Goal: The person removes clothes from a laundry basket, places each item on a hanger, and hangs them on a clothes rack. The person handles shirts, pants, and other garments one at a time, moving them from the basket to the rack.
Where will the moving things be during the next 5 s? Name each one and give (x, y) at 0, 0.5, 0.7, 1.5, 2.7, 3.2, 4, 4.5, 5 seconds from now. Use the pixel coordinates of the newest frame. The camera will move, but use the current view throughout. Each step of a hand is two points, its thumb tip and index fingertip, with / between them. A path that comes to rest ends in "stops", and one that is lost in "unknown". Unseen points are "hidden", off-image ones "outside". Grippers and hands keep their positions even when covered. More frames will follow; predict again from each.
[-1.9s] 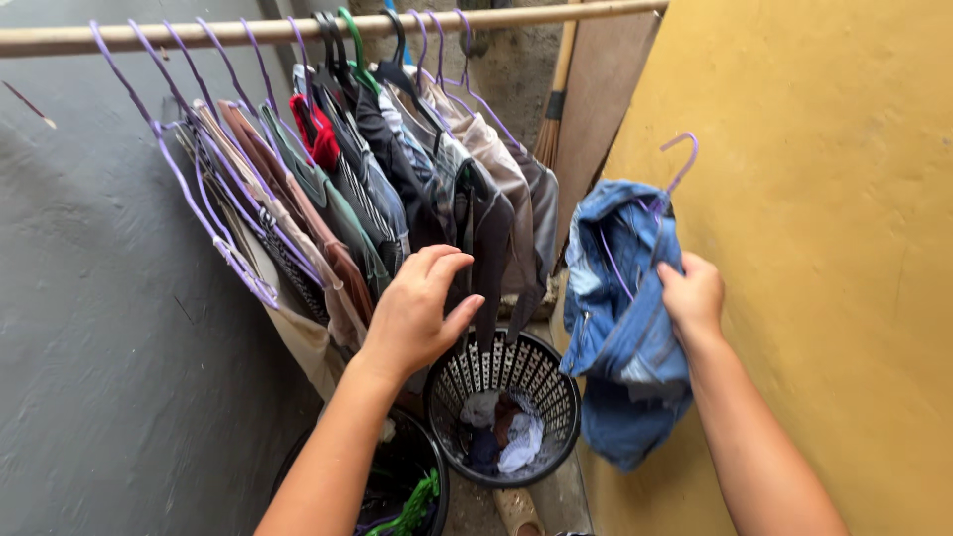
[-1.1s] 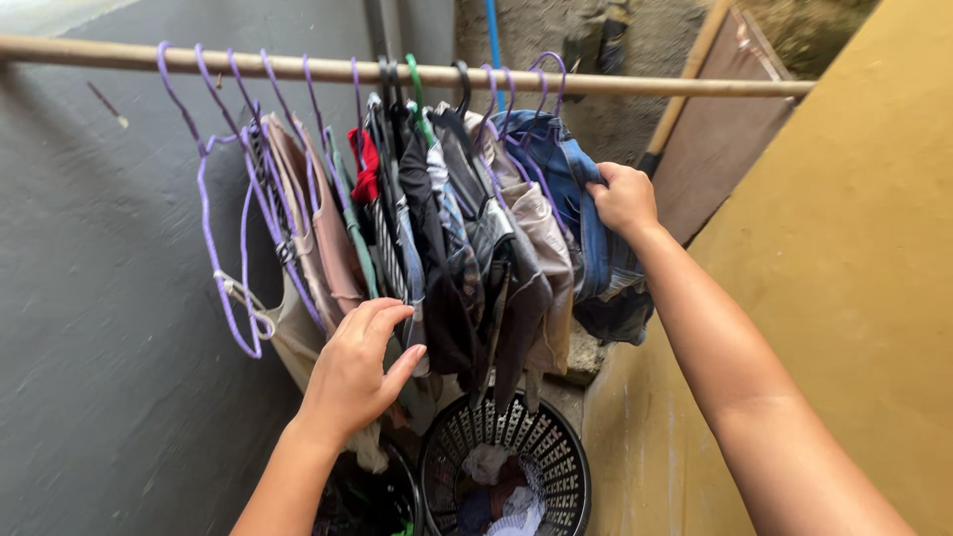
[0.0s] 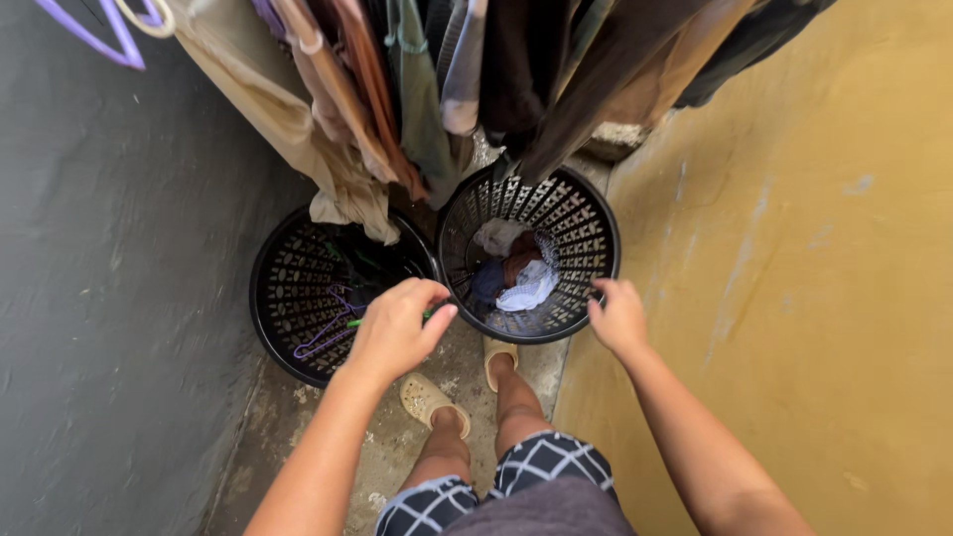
navy blue T-shirt: (487, 280) (487, 280) (487, 280) (486, 277) (290, 423) (251, 507) outside outside outside
purple wire hanger: (331, 325) (331, 325) (331, 325) (331, 325) (331, 325) (331, 325) (278, 343) (246, 402) (356, 304)
left hand: (452, 310)/(442, 297) (450, 333)/(443, 316) (444, 323)/(436, 308) (431, 329)/(420, 314) (285, 449)/(289, 447) (263, 484)/(278, 476) outside outside outside
right hand: (592, 302)/(597, 283) (531, 325)/(535, 306) (519, 310)/(521, 293) (522, 290)/(520, 281) (403, 394)/(402, 391) (308, 459)/(300, 457) (266, 352)/(273, 355) (332, 425)/(302, 388) (363, 363)/(354, 340)

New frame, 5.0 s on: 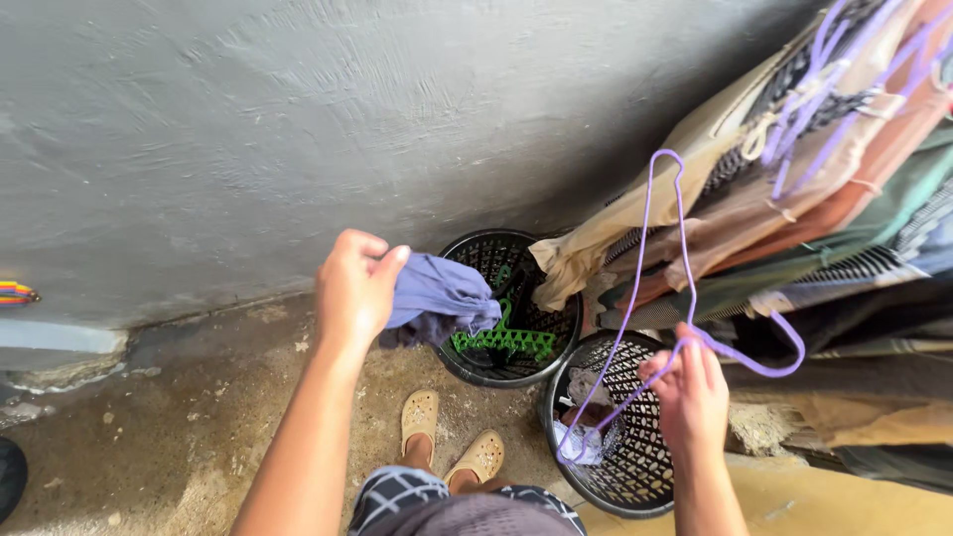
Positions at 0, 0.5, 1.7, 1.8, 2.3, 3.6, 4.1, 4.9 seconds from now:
navy blue T-shirt: (435, 298) (485, 310) (555, 329) (555, 330) (490, 322) (613, 265) (572, 241) (535, 301)
purple wire hanger: (670, 320) (574, 298) (681, 295) (662, 287) (593, 378) (638, 208) (601, 185) (645, 286)
left hand: (400, 254)/(378, 255) (477, 242)/(463, 239) (529, 260)/(510, 256) (530, 241)/(517, 236) (537, 214)/(513, 217) (542, 392)/(539, 361) (509, 340)/(509, 332) (462, 197)/(436, 191)
right hand: (695, 348)/(680, 334) (561, 365)/(582, 345) (661, 312)/(689, 330) (673, 314)/(671, 333) (647, 394)/(646, 432) (705, 153)/(694, 156) (634, 153)/(630, 155) (681, 283)/(686, 293)

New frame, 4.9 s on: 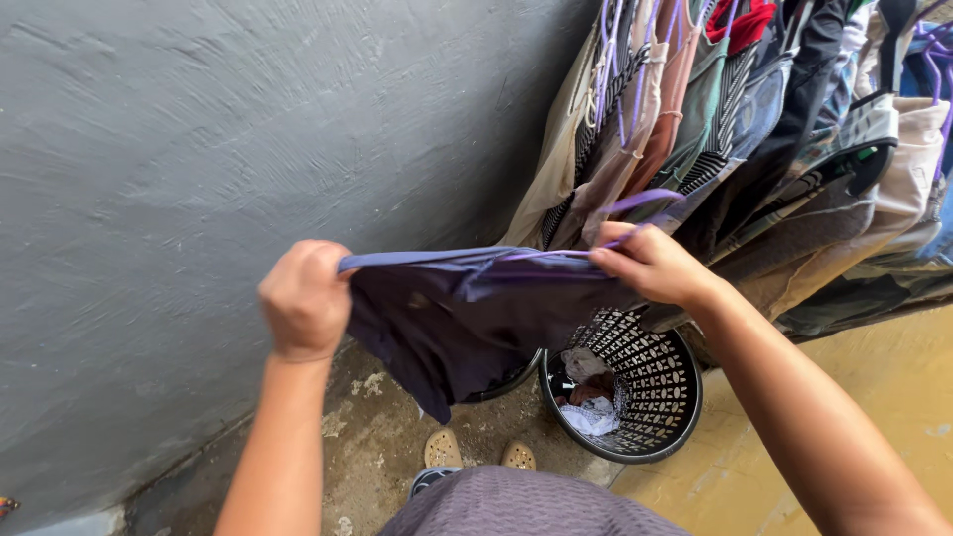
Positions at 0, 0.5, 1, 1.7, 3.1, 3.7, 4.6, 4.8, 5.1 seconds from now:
navy blue T-shirt: (469, 316) (509, 332) (644, 323) (887, 530) (926, 339) (948, 353) (796, 202) (792, 216) (802, 217)
purple wire hanger: (581, 256) (541, 259) (730, 251) outside outside outside (874, 78) (884, 72) (889, 77)
left hand: (372, 252)/(348, 256) (484, 268)/(450, 278) (628, 211)/(593, 203) (814, 285)/(842, 228) (803, 228)/(841, 175) (771, 210)/(786, 175) (759, 174)/(775, 163) (765, 174)/(787, 161) (759, 195)/(810, 176)
right hand: (585, 255)/(593, 260) (556, 262)/(564, 252) (785, 386)/(770, 376) outside outside outside (822, 148)/(833, 150) (809, 152)/(838, 148) (821, 166)/(843, 156)

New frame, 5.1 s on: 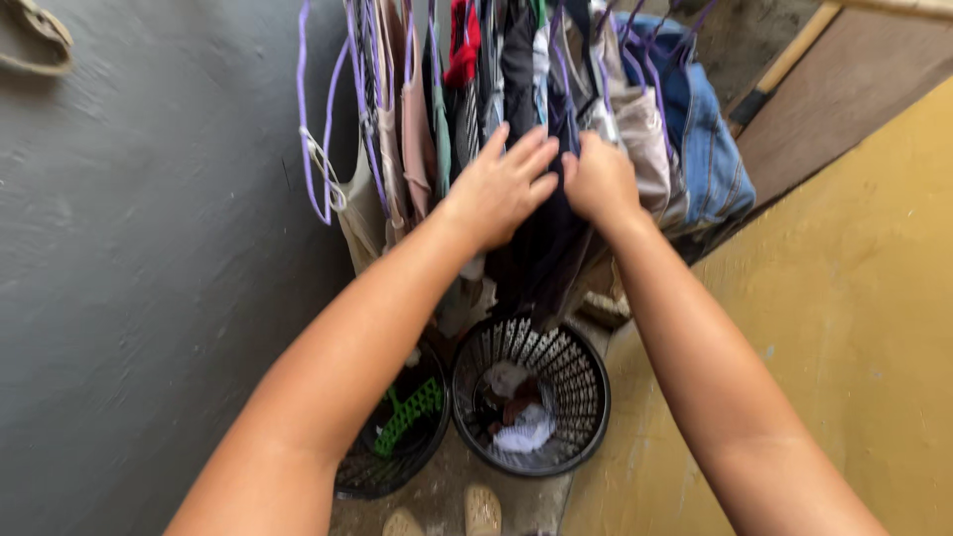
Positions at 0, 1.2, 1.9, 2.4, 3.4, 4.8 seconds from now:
navy blue T-shirt: (554, 223) (575, 191) stops
purple wire hanger: (563, 67) outside stops
left hand: (517, 211)/(549, 177) outside outside (501, 110)/(503, 82) (418, 401)/(419, 392) (489, 47)/(481, 3)
right hand: (567, 156)/(582, 139) outside outside (597, 110)/(599, 83) (524, 408)/(523, 407) (645, 68)/(654, 52)

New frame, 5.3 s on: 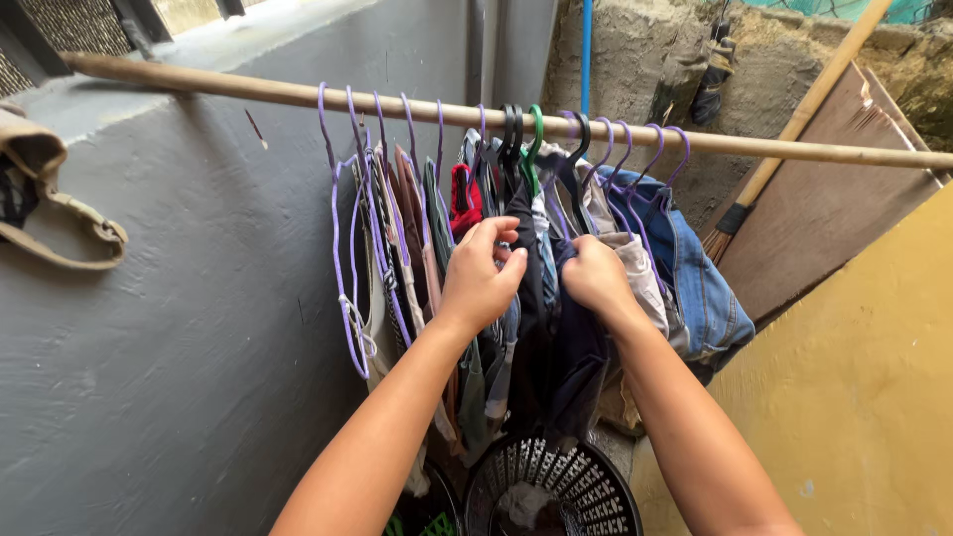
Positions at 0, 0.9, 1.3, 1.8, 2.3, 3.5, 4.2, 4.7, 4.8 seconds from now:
navy blue T-shirt: (576, 342) outside outside hidden hidden hidden hidden hidden hidden
purple wire hanger: (560, 194) (730, 489) hidden hidden hidden hidden hidden hidden hidden
left hand: (522, 255)/(515, 225) (620, 353)/(597, 287) outside outside unknown
right hand: (574, 255)/(575, 243) (760, 522)/(728, 471) outside outside outside unknown

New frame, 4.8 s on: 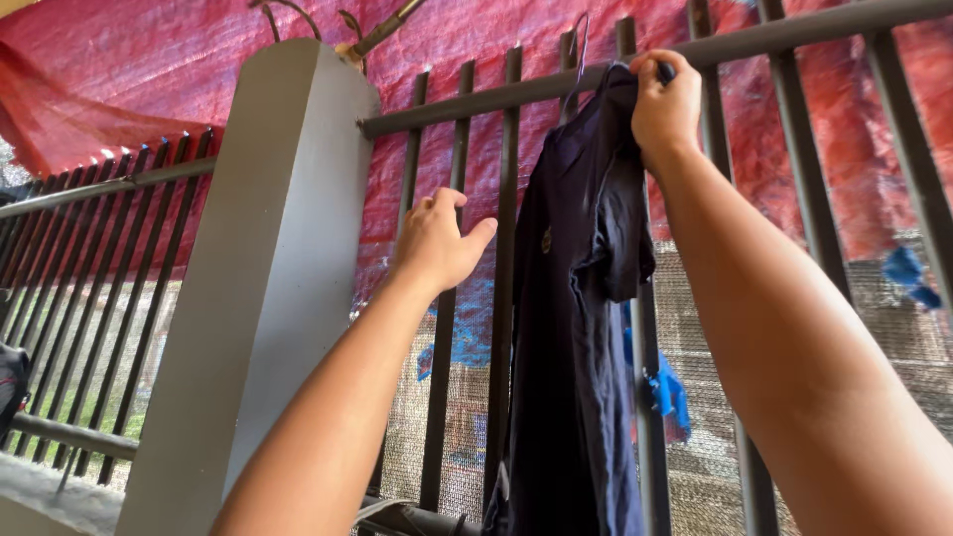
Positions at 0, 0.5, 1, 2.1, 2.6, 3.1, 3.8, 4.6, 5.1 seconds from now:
navy blue T-shirt: (581, 298) (586, 302) (578, 291) outside hidden hidden hidden hidden hidden
purple wire hanger: (576, 92) (555, 109) (553, 75) hidden hidden hidden hidden hidden hidden
left hand: (491, 225)/(457, 199) (507, 222)/(474, 191) (544, 234)/(513, 206) unknown
right hand: (646, 64)/(639, 70) (624, 68)/(616, 74) (611, 63)/(652, 49) unknown

